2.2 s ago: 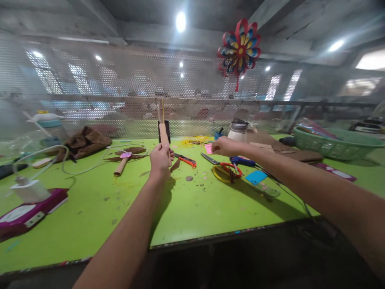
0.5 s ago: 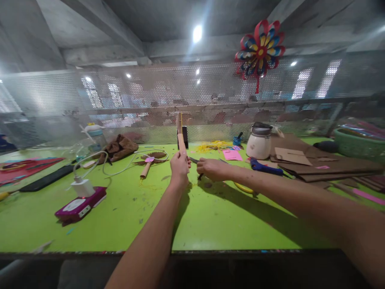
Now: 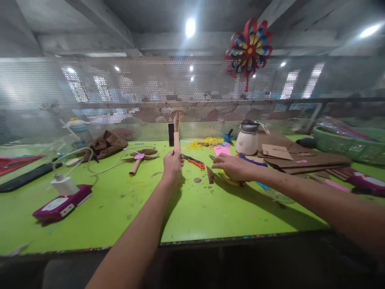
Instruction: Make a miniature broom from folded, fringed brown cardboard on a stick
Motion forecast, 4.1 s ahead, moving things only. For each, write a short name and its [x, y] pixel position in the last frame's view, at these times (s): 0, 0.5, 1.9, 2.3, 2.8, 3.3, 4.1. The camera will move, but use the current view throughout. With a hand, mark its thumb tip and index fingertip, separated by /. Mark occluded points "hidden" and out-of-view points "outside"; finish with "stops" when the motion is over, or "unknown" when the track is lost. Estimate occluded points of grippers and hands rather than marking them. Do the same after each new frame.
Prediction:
stick with fringed cardboard head: [177, 141] [181, 142] [186, 142] [185, 142] [185, 142] [188, 142] [189, 143]
left hand: [180, 152]/[182, 153] [185, 153]/[186, 155] [189, 153]/[189, 155] [188, 152]/[189, 154] [187, 153]/[189, 155] [189, 153]/[190, 156] [190, 153]/[191, 156]
right hand: [224, 168]/[213, 170] [236, 164]/[235, 168] [224, 174]/[223, 177] [208, 178]/[215, 182] [212, 172]/[217, 176] [249, 178]/[237, 175] [247, 177]/[239, 181]

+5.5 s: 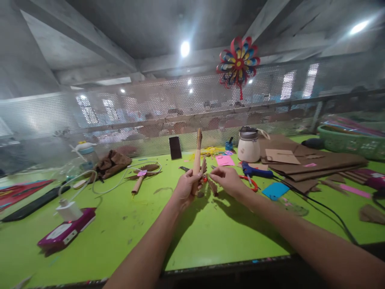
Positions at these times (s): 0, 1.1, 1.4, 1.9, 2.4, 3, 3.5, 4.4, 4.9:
stick with fringed cardboard head: [197, 160] [204, 159] [206, 160] [201, 159] [192, 161] [193, 161] [192, 161] [197, 163] [195, 161]
fringed brown cardboard piece: [213, 188] [213, 188] [213, 188] [213, 188] [213, 188] [207, 181] [200, 173] [206, 173] [207, 173]
fringed brown cardboard piece: [203, 169] [212, 166] [214, 165] hidden hidden hidden hidden hidden hidden
left hand: [205, 175]/[203, 172] [209, 177]/[209, 172] [208, 177]/[209, 173] [205, 174]/[206, 167] [197, 172]/[198, 167] [197, 172]/[198, 170] [203, 173]/[202, 169] [206, 174]/[203, 172] [201, 172]/[201, 170]
right hand: [211, 175]/[211, 175] [214, 170]/[212, 172] [216, 167]/[215, 169] [226, 174]/[232, 179] [211, 187]/[219, 191] [214, 179]/[223, 184] [206, 183]/[209, 188] [207, 182]/[210, 186] [208, 180]/[211, 184]

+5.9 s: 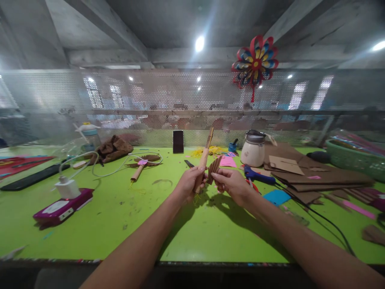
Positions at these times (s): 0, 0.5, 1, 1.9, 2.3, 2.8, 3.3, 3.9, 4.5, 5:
stick with fringed cardboard head: [204, 159] [207, 159] [204, 158] [206, 159] [205, 159] [204, 159] [203, 159] [202, 161] [204, 164] [202, 167]
left hand: [206, 170]/[208, 171] [212, 172]/[211, 172] [214, 178]/[209, 172] [216, 176]/[212, 172] [209, 171]/[210, 172] [210, 174]/[208, 174] [211, 174]/[208, 173] [209, 175]/[207, 174] [211, 178]/[208, 176] [209, 181]/[206, 178]
right hand: [212, 175]/[212, 178] [213, 173]/[213, 177] [211, 174]/[211, 175] [214, 170]/[216, 174] [215, 171]/[215, 175] [215, 171]/[215, 174] [227, 161]/[228, 167] [234, 174]/[245, 180] [234, 181]/[239, 182] [229, 172]/[227, 167]

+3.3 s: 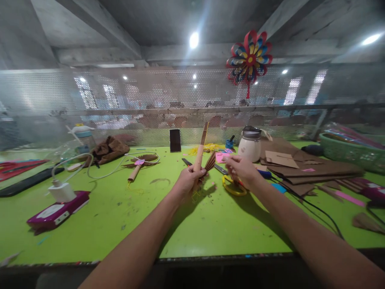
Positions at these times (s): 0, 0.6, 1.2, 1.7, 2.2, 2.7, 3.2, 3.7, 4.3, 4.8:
stick with fringed cardboard head: [199, 157] [199, 159] [200, 161] [198, 165] [206, 162] [202, 157] [203, 157] [203, 158] [207, 161] [213, 163]
fringed brown cardboard piece: [210, 162] [209, 164] [210, 168] [213, 169] [215, 171] [214, 165] [215, 164] [216, 165] [220, 159] [223, 159]
left hand: [208, 171]/[204, 171] [206, 173]/[204, 172] [207, 175]/[205, 174] [206, 178]/[203, 175] [214, 177]/[213, 177] [212, 175]/[207, 173] [215, 175]/[208, 174] [214, 177]/[209, 175] [211, 177]/[211, 174] [211, 177]/[211, 174]
right hand: [223, 158]/[225, 164] [230, 171]/[241, 176] [230, 177]/[236, 178] [225, 168]/[223, 164] [223, 171]/[220, 167] [218, 170]/[214, 166] [213, 171]/[211, 169] [214, 167]/[213, 167] [222, 159]/[220, 160] [222, 159]/[220, 160]

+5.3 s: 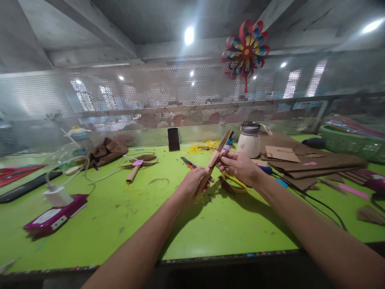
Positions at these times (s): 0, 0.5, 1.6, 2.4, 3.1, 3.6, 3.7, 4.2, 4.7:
stick with fringed cardboard head: [214, 161] [214, 164] [215, 164] [215, 164] [212, 163] [211, 157] [210, 158] [207, 156] [206, 156]
fringed brown cardboard piece: [221, 157] [221, 157] hidden hidden [211, 159] [208, 157] [206, 158] [204, 155] [203, 153]
left hand: [209, 173]/[210, 174] [210, 174]/[213, 177] [213, 168]/[213, 179] [213, 169]/[214, 181] [209, 167]/[211, 179] [207, 166]/[207, 176] [206, 166]/[207, 175] [204, 165]/[205, 173] [203, 164]/[204, 171]
right hand: [220, 159]/[217, 160] [220, 161]/[217, 160] [217, 160]/[216, 160] [217, 161]/[215, 163] [217, 160]/[215, 158] [217, 160]/[216, 161] [216, 161]/[215, 163] [210, 169]/[210, 173] [208, 177]/[207, 182]

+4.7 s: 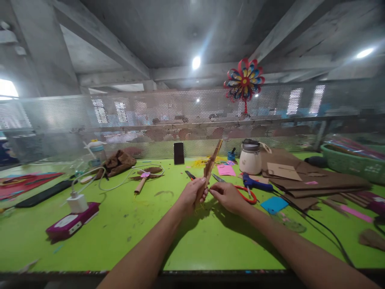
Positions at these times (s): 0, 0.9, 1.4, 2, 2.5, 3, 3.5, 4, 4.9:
stick with fringed cardboard head: [209, 171] [209, 171] [207, 171] [211, 173] [218, 174] [219, 175] [217, 179] [216, 178] [215, 176]
left hand: [207, 178]/[207, 185] [205, 179]/[208, 185] [204, 178]/[208, 185] [206, 179]/[211, 187] [210, 182]/[214, 191] [209, 182]/[217, 189] [219, 188]/[220, 191] [220, 194]/[217, 194] [219, 188]/[217, 193]
right hand: [211, 191]/[210, 196] [211, 191]/[211, 196] [212, 193]/[211, 198] [216, 179]/[216, 185] [214, 181]/[213, 186] [215, 180]/[216, 183] [214, 182]/[215, 186] [212, 184]/[215, 188] [212, 182]/[216, 190]

